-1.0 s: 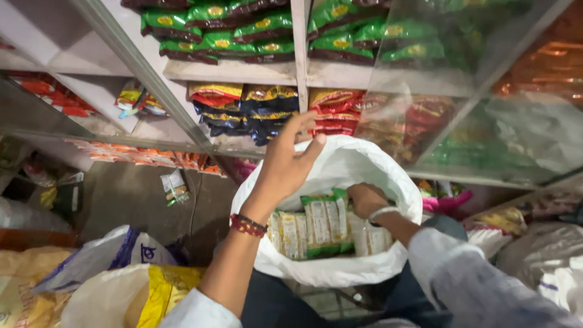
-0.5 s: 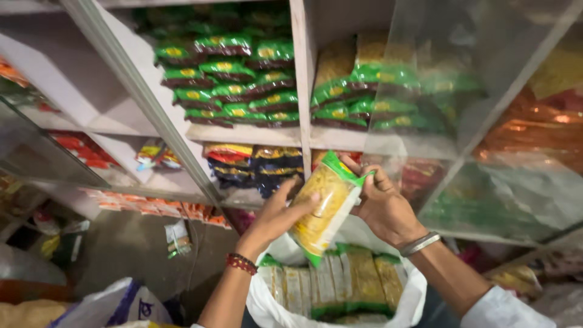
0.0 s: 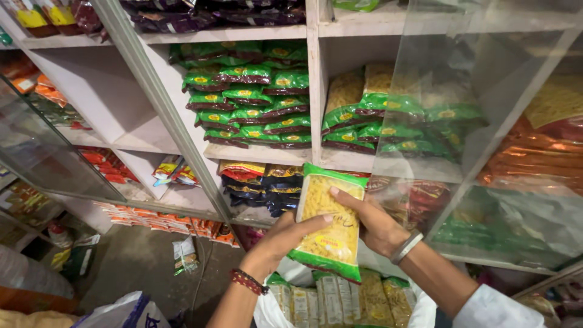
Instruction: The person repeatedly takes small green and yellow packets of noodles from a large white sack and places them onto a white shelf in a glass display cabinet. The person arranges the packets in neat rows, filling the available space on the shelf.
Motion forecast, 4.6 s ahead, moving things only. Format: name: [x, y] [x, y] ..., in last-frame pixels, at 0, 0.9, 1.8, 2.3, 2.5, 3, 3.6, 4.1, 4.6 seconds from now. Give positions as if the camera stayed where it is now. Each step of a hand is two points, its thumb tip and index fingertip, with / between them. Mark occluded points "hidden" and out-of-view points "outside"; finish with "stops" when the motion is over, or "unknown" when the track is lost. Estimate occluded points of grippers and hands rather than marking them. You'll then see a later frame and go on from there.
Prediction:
green and yellow noodle packet: [330, 221] [334, 207] [361, 143] [364, 101] [365, 82] [366, 77] [356, 73] [353, 75] [361, 73]
left hand: [326, 221]/[330, 219] [301, 177]/[304, 176] [364, 201]/[357, 129] [364, 137]/[342, 85] [347, 118]/[352, 62] [355, 100]/[355, 81] [387, 90]/[372, 93] [371, 95]/[360, 94] [345, 109]/[351, 76]
right hand: [337, 192]/[325, 191] [367, 206]/[352, 189] [387, 160]/[394, 127] [364, 161]/[382, 104] [378, 165]/[394, 117] [399, 167]/[402, 136] [391, 123]/[392, 73] [381, 123]/[383, 84] [367, 127]/[370, 85]

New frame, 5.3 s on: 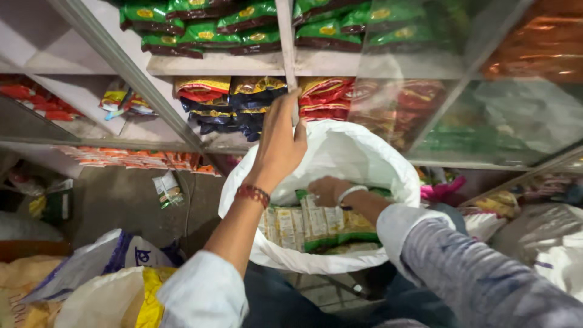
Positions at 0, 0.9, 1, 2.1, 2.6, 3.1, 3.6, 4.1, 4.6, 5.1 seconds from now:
green and yellow noodle packet: hidden [325, 229] [325, 226] [332, 156] [332, 120] [332, 130] [328, 111] [353, 123] [332, 113] [347, 128]
left hand: [301, 122]/[298, 86] [307, 148]/[308, 122] [307, 150]/[309, 125] [352, 154]/[337, 132] [319, 139]/[308, 128] [275, 119]/[291, 128] [318, 120]/[307, 104] [303, 102]/[325, 89] [286, 117]/[314, 77] [287, 99]/[351, 94]
right hand: [317, 203]/[314, 193] [309, 215]/[311, 200] [306, 210]/[308, 194] [330, 126]/[316, 123] [365, 87]/[336, 88] [374, 109]/[349, 115] [378, 122]/[349, 108] [369, 123]/[358, 97] [285, 149]/[301, 47] [364, 87]/[378, 68]

